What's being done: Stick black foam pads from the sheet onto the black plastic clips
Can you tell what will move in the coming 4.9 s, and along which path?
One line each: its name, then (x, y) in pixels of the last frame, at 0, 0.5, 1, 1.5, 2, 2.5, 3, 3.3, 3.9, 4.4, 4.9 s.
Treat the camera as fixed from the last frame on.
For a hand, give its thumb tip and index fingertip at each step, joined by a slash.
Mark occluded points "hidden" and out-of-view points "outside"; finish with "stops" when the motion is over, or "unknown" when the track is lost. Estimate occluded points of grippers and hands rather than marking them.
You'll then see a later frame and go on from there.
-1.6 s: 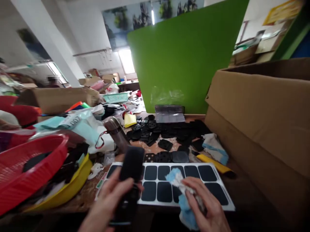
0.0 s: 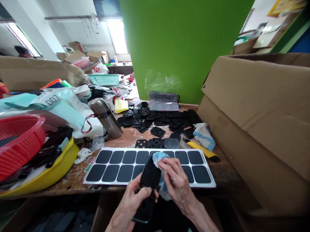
blue and white cloth: (161, 166) (160, 167) (209, 142) stops
black hinged plastic clip: (148, 189) (147, 190) (158, 188) (159, 172) (155, 167) (158, 143) (157, 142) (141, 135) stops
black hinged plastic clip: (157, 132) (157, 132) (157, 132) (157, 132) (157, 132) (157, 132) (159, 130) (166, 131) (161, 166) (158, 172) (158, 171)
left hand: (153, 187)/(157, 180) (152, 188)/(154, 183) (161, 182)/(165, 182) (143, 185)/(148, 162) (138, 165)/(143, 155) (149, 131)/(147, 129) (159, 128)/(155, 124) (167, 134)/(158, 123) (155, 164)/(161, 162) (150, 175)/(156, 173) (139, 175)/(146, 159)
right hand: (166, 182)/(153, 173) (171, 173)/(159, 165) (175, 158)/(170, 152) (178, 160)/(174, 159) (177, 162)/(174, 163) (174, 139)/(173, 141) (174, 143)/(173, 139) (175, 136)/(169, 133) (175, 172)/(168, 163) (180, 166)/(175, 167) (180, 165)/(175, 166)

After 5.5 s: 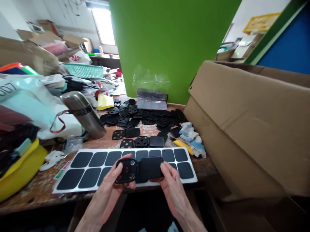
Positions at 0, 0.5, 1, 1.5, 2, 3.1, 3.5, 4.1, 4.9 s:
blue and white cloth: (192, 139) (192, 139) (192, 139) (189, 134) (189, 134) (172, 148) (173, 153) (155, 147) (188, 134)
black hinged plastic clip: (139, 169) (138, 158) (143, 172) (143, 163) (143, 162) (144, 165) (146, 166) (146, 174) (131, 145)
left hand: (124, 163)/(132, 155) (125, 157)/(128, 151) (141, 171)/(139, 163) (143, 163)/(143, 159) (145, 163)/(142, 157) (144, 164)/(144, 159) (146, 163)/(148, 159) (148, 171)/(150, 162) (134, 142)/(136, 144)
right hand: (166, 164)/(161, 161) (161, 163)/(162, 145) (167, 155)/(159, 156) (195, 139)/(193, 134) (195, 134)/(192, 133) (181, 140)/(183, 138) (177, 146)/(177, 142) (157, 158)/(150, 156) (191, 129)/(189, 123)

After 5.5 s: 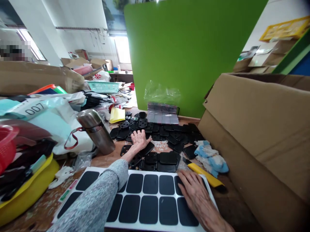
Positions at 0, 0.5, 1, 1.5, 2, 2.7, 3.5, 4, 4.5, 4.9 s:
blue and white cloth: (211, 159) (211, 159) (211, 159) (211, 159) (211, 159) (211, 159) (211, 159) (205, 153) (208, 152) (166, 187)
black hinged plastic clip: hidden (155, 147) (163, 146) (166, 145) (164, 195) (165, 210) (160, 220) (158, 213) (156, 206) (155, 221)
left hand: (150, 136)/(146, 133) (147, 144)/(148, 144) (165, 146)/(164, 141) (172, 151)/(165, 140) (163, 187)/(164, 172) (160, 216)/(161, 194) (147, 219)/(155, 231) (152, 209)/(155, 200) (160, 202)/(153, 187) (160, 218)/(164, 204)
right hand: (181, 183)/(178, 173) (181, 184)/(177, 173) (182, 183)/(177, 173) (186, 177)/(183, 165) (175, 214)/(169, 197) (183, 218)/(175, 201) (192, 200)/(179, 201) (213, 157)/(205, 153) (223, 141)/(220, 139) (170, 200)/(161, 197)

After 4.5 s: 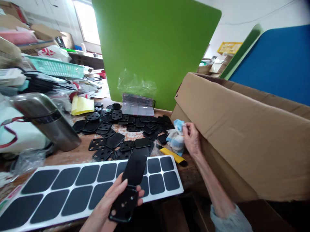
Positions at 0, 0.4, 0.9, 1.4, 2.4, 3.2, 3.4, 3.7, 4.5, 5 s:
blue and white cloth: (177, 136) (140, 169) (135, 169) (140, 169) (134, 171) (138, 174) (131, 174) (139, 177) (178, 141) (178, 141)
black hinged plastic clip: (130, 185) (129, 195) (126, 205) (123, 197) (122, 201) (117, 198) (116, 202) (113, 198) (123, 177) (126, 169)
left hand: (133, 180)/(127, 171) (133, 192)/(138, 181) (133, 199)/(137, 192) (129, 195)/(132, 189) (125, 202)/(130, 190) (120, 199)/(126, 189) (121, 202)/(126, 191) (117, 201)/(122, 194) (96, 196)/(110, 169) (97, 170)/(108, 161)
right hand: (187, 126)/(185, 125) (143, 177)/(135, 176) (136, 177)/(128, 179) (137, 177)/(129, 178) (132, 179)/(123, 179) (131, 179)/(124, 182) (128, 180)/(121, 182) (135, 170)/(129, 171) (143, 165)/(140, 165) (148, 164)/(145, 167)

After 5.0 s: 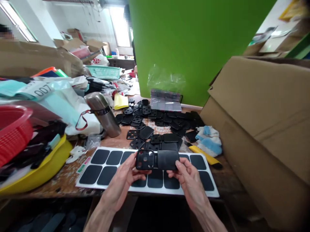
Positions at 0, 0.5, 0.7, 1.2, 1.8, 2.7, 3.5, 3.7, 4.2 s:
black hinged plastic clip: (157, 160) (160, 144) (158, 145) stops
black hinged plastic clip: hidden hidden hidden (160, 123) (168, 132) (158, 172) (159, 174) (161, 175) (161, 164)
left hand: (137, 156)/(143, 151) (160, 123)/(156, 122) (166, 124)/(158, 118) (165, 127)/(157, 118) (167, 131)/(165, 128) (153, 171)/(162, 176) (147, 177)/(155, 188) (139, 182)/(153, 168) (140, 156)/(148, 152)
right hand: (179, 160)/(176, 162) (178, 143)/(177, 140) (177, 145)/(174, 143) (178, 145)/(174, 144) (178, 138)/(173, 136) (175, 184)/(168, 171) (186, 164)/(176, 168) (185, 167)/(177, 170) (184, 164)/(178, 162)

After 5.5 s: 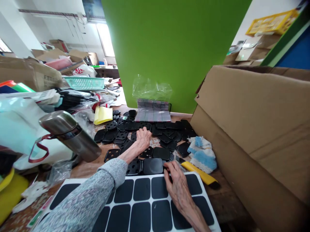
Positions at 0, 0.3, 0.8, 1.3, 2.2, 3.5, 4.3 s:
black hinged plastic clip: hidden hidden (151, 128) (161, 161) (138, 211) (141, 223) (127, 201)
left hand: (151, 138)/(149, 134) (151, 137)/(149, 131) (159, 132)/(158, 130) (156, 166)/(155, 157) (129, 205)/(144, 188) (126, 228)/outside (123, 196)/(127, 180)
right hand: (168, 170)/(163, 167) (168, 170)/(162, 168) (168, 170)/(162, 167) (171, 166)/(167, 163) outside/(140, 214) (175, 200)/(162, 204) (184, 184)/(172, 179)

